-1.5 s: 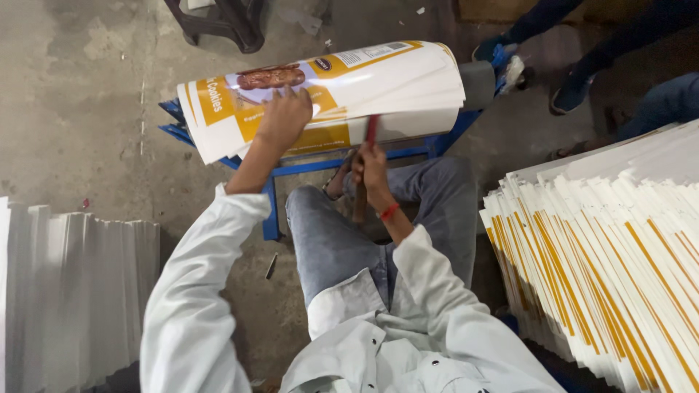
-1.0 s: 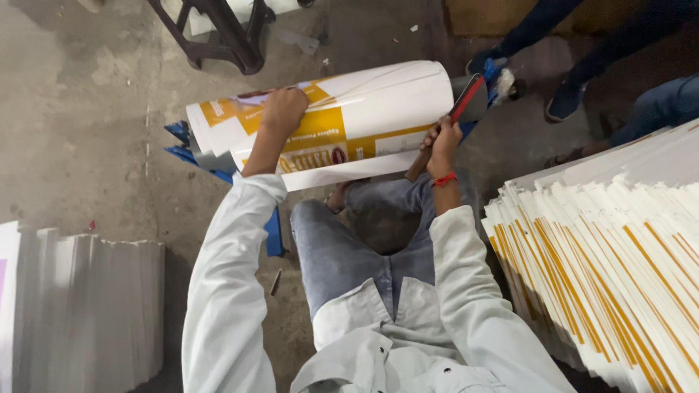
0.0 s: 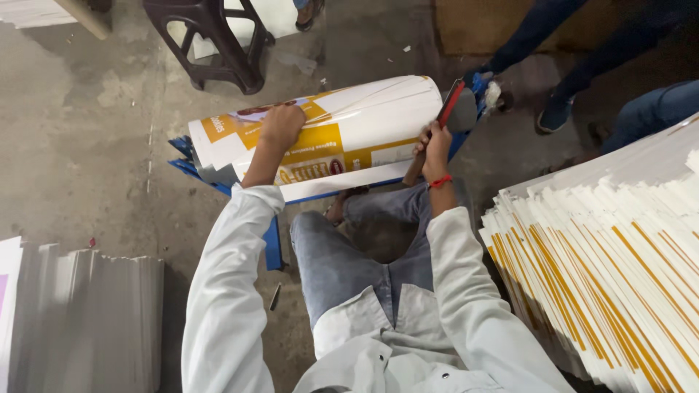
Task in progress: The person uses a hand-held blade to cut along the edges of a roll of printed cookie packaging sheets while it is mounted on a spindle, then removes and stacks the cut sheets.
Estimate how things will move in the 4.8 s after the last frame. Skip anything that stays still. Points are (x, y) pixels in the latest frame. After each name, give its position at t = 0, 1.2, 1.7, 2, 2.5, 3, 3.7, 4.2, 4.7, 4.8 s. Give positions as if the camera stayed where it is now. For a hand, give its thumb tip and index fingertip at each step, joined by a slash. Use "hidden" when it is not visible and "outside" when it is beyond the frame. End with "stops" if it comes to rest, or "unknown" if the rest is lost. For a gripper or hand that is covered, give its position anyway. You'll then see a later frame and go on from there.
red blade with wooden handle: (435, 131) (438, 141) (405, 200) (408, 314) (415, 305) stops
bunch of printed sheets with dark brown cookies: (315, 115) (316, 121) (315, 125) (310, 130) (322, 133) (323, 151) (368, 179) (337, 175) (324, 190) (319, 188)
roll of printed cookie packaging: (333, 147) (335, 156) (342, 160) (417, 93) stops
left hand: (294, 121)/(296, 122) (293, 132)/(297, 123) (298, 142)/(297, 125) (300, 148)/(297, 127) (310, 161)/(308, 140) (311, 226)/(309, 195) (215, 204)/(251, 180) (268, 250)/(266, 238) (239, 253)/(246, 243) (235, 250)/(244, 245)
right hand: (434, 121)/(428, 129) (429, 128)/(423, 133) (400, 187)/(402, 200) (414, 301)/(403, 285) (476, 98)/(439, 106) (443, 165)/(444, 161) (487, 196)/(482, 182) (350, 281)/(354, 268) (432, 152)/(435, 136) (418, 170)/(431, 153)

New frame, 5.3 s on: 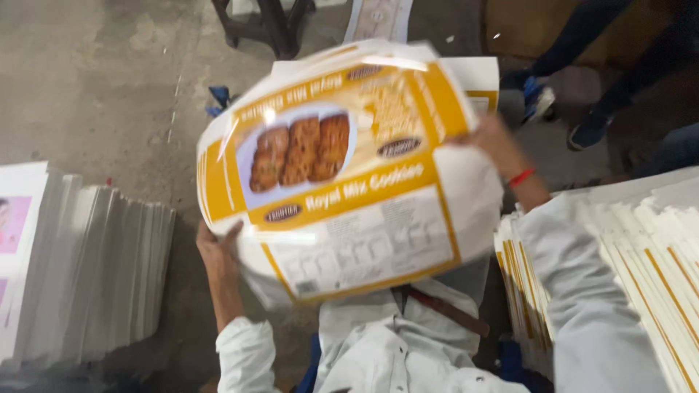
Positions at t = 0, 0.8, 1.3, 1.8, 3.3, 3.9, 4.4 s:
bunch of printed sheets with dark brown cookies: (347, 175) (369, 133) (413, 119) (380, 89) (394, 145) (398, 128) (395, 140)
left hand: (243, 222)/(227, 209) (397, 186)/(404, 172) (402, 207)/(393, 194) (369, 146)/(343, 129) (226, 157)/(219, 127) (167, 103)/(161, 94) (136, 93)/(163, 93)
right hand: (449, 141)/(446, 125) (406, 197)/(387, 173) (423, 72)/(430, 29) (475, 80)/(477, 42) (539, 143)/(562, 106) (631, 33)/(599, 60) (631, 33)/(597, 40)

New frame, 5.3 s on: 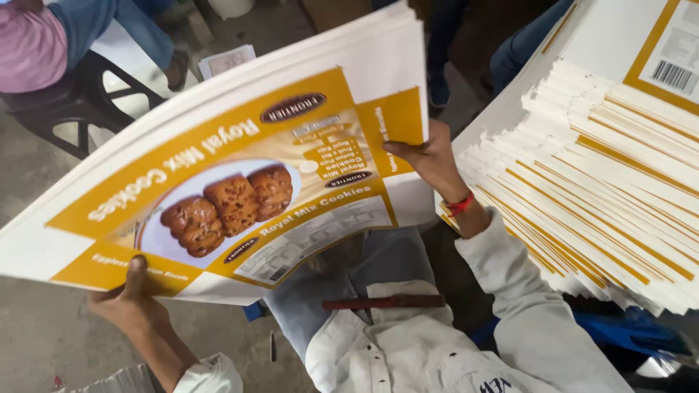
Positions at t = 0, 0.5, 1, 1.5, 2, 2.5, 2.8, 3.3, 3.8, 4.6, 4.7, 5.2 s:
red blade with wooden handle: (383, 302) (383, 302) (383, 302) (383, 302) (383, 302) hidden hidden hidden (361, 358) (345, 194) (342, 183) (291, 256)
bunch of printed sheets with dark brown cookies: (262, 180) (255, 188) (265, 176) (298, 160) (187, 306) outside outside outside hidden hidden hidden hidden
roll of printed cookie packaging: (239, 155) (239, 155) (239, 155) (239, 155) (239, 155) (239, 155) (239, 155) (239, 155) (239, 155) (181, 209) (182, 205) (199, 213)
left hand: (142, 263)/(119, 252) (204, 273)/(176, 257) (233, 268)/(231, 260) (262, 284)/(252, 276) outside outside outside outside (110, 379)/(77, 370) (209, 202)/(185, 189) (209, 198)/(188, 191) (225, 221)/(209, 188)
right hand: (388, 151)/(389, 136) (382, 192)/(382, 174) (396, 201)/(397, 187) (399, 188)/(408, 177) (322, 282)/(311, 259) outside outside outside (358, 384)/(352, 363) (332, 193)/(333, 194) (330, 179)/(333, 182) (270, 238)/(274, 246)

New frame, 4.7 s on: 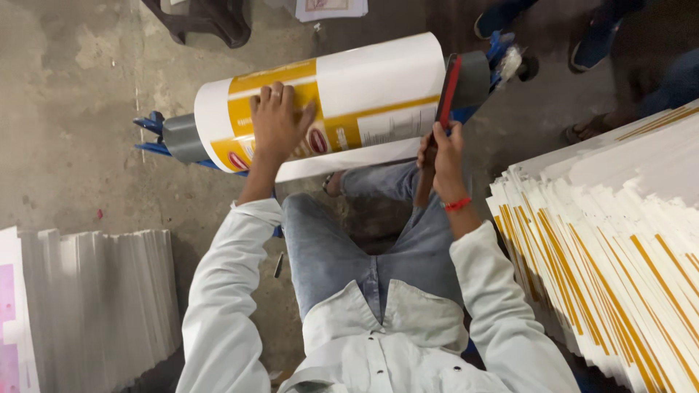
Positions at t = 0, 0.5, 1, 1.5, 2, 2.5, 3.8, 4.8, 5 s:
red blade with wooden handle: (438, 131) (363, 188) (411, 143) (454, 118) (400, 149) (393, 169) (398, 164) (455, 113) (433, 133)
roll of printed cookie packaging: (322, 107) (330, 120) (310, 130) (326, 134) (323, 123) (331, 136) (326, 142) stops
bunch of printed sheets with golden cookies: hidden (333, 89) (311, 90) (321, 92) (326, 82) (334, 95) (326, 98) (325, 92) (326, 98)
left hand: (308, 102)/(288, 87) (313, 132)/(308, 90) (322, 107)/(294, 82) (307, 90)/(303, 71) (331, 117)/(310, 77) (334, 123)/(322, 87) (323, 117)/(311, 85) (328, 110)/(315, 82) (329, 119)/(316, 86)
right hand: (438, 125)/(438, 129) (356, 165)/(357, 175) (406, 118)/(403, 130) (446, 103)/(441, 112) (385, 127)/(383, 138) (397, 140)/(393, 151) (388, 132)/(388, 143) (453, 103)/(448, 111) (425, 115)/(421, 124)

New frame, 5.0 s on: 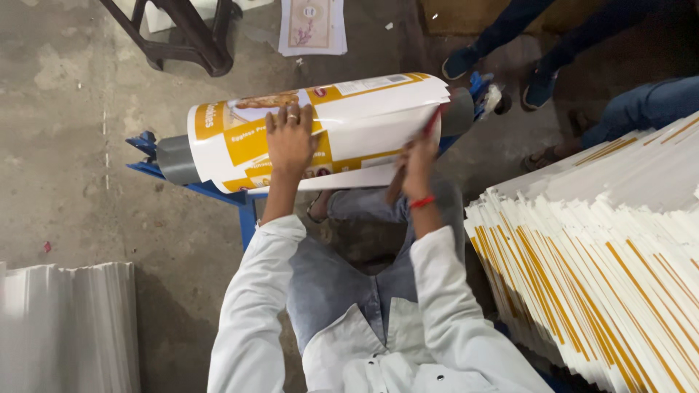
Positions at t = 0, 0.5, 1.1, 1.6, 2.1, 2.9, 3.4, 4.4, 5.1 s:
red blade with wooden handle: (413, 153) (381, 165) (371, 180) (377, 177) (418, 162) (367, 197) (404, 156) (429, 150) (394, 312)
roll of printed cookie packaging: (322, 147) (308, 122) (314, 140) (303, 164) (317, 166) (327, 178) (333, 161) (332, 176) (322, 192)
bunch of printed sheets with golden cookies: (317, 115) (316, 101) (320, 115) (307, 126) (309, 121) (318, 123) (312, 105) (315, 117) (317, 122)
left hand: (319, 134)/(307, 103) (304, 113)/(298, 96) (319, 139)/(307, 109) (308, 135)/(293, 109) (301, 121)/(299, 108) (304, 136)/(303, 117) (304, 110)/(303, 105) (304, 114)/(307, 107) (307, 126)/(307, 116)
right hand: (409, 134)/(405, 142) (385, 149)/(385, 158) (376, 151)/(374, 163) (384, 150)/(384, 156) (418, 142)/(414, 152) (359, 163)/(358, 174) (410, 147)/(404, 155) (427, 140)/(416, 146) (401, 311)/(398, 301)

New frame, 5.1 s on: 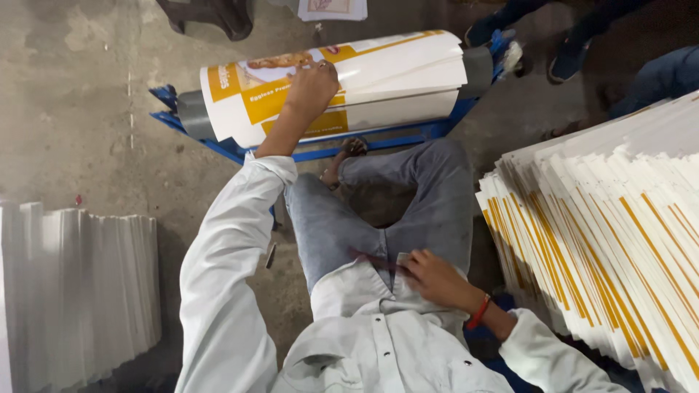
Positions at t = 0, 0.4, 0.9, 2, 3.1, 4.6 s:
bunch of printed sheets with golden cookies: (333, 79) (339, 83) (337, 97) (356, 123) (298, 175) (346, 91)
left hand: (323, 83)/(324, 72) (328, 91)/(326, 71) (331, 130)/(328, 106) (201, 210)/(256, 165) (206, 210)/(227, 204) (356, 186)/(357, 182)
right hand: (409, 272)/(405, 263) (478, 100)/(439, 99) (461, 57)/(443, 60) (443, 161)/(439, 152) (367, 137)/(367, 134) (336, 16)/outside

